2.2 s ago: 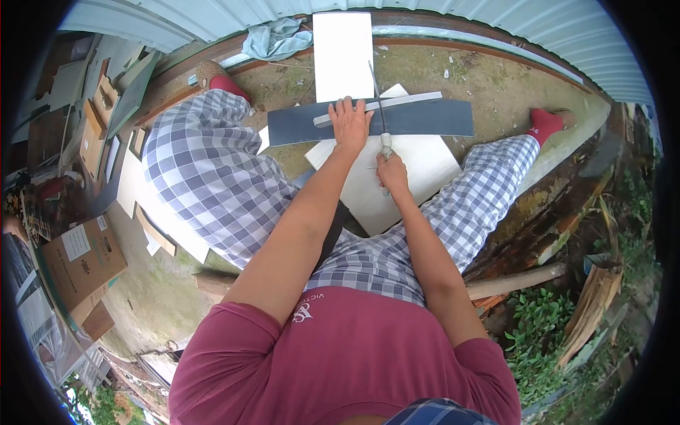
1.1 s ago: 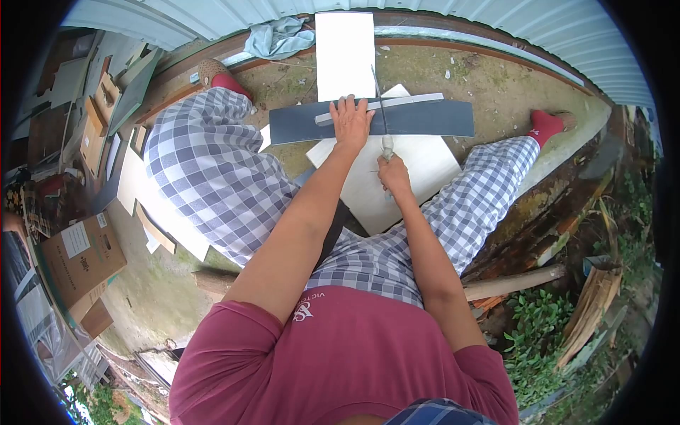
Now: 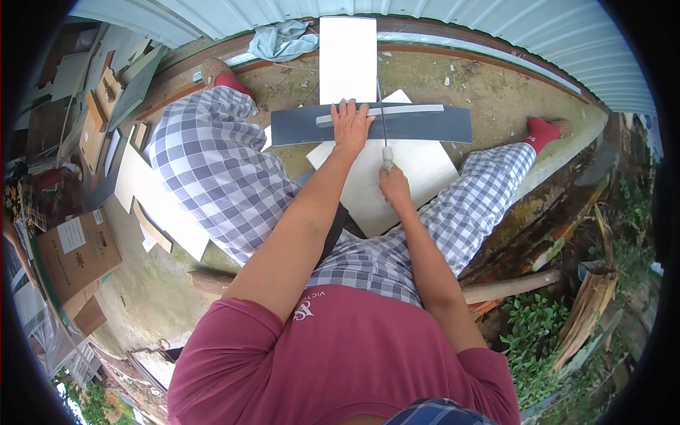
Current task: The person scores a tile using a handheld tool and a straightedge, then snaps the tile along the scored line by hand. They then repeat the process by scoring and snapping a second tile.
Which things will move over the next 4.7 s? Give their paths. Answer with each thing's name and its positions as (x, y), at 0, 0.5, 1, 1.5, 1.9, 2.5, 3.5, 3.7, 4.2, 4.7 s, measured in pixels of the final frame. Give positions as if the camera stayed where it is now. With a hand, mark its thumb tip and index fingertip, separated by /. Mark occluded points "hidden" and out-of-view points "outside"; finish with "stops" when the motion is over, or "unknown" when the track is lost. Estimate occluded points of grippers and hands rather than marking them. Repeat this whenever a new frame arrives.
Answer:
hand saw with pale handle: (386, 139) (411, 133) (423, 130) (403, 136) (388, 137) (389, 126) (386, 122) (385, 120) (388, 118) (388, 132)
narrow light gray strip: (379, 112) (380, 111) (353, 107) (363, 108) (354, 112) (355, 113) (353, 116) (354, 116) (357, 118) (351, 115)
left hand: (372, 118)/(365, 108) (358, 123)/(347, 102) (321, 126)/(312, 112) (369, 114)/(367, 92) (362, 119)/(360, 106) (372, 121)/(370, 106) (376, 121)/(369, 108) (377, 127)/(370, 109) (378, 126)/(372, 110) (372, 120)/(366, 105)
right hand: (381, 167)/(384, 170) (402, 160)/(401, 165) (411, 152)/(411, 156) (398, 159)/(402, 161) (385, 165)/(392, 166) (387, 151)/(395, 152) (384, 150)/(391, 152) (382, 147)/(389, 149) (383, 144)/(391, 145) (386, 156)/(394, 157)

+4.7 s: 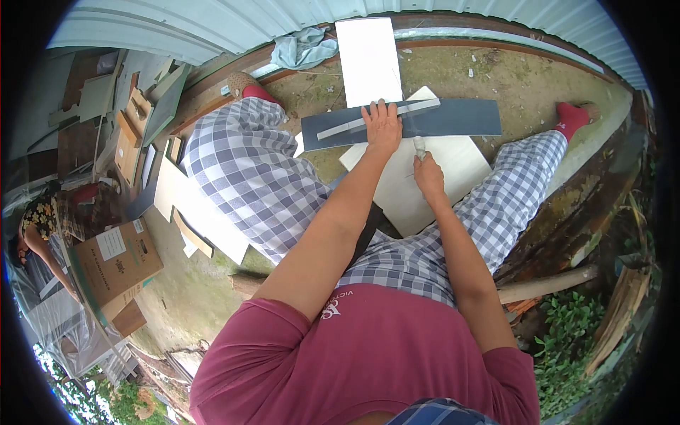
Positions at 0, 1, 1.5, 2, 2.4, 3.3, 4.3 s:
left hand: (399, 120)/(392, 106) (400, 123)/(393, 108) (400, 122)/(391, 105) (401, 124)/(392, 107) (400, 125)/(392, 109) (407, 131)/(397, 113) (410, 131)/(400, 112)

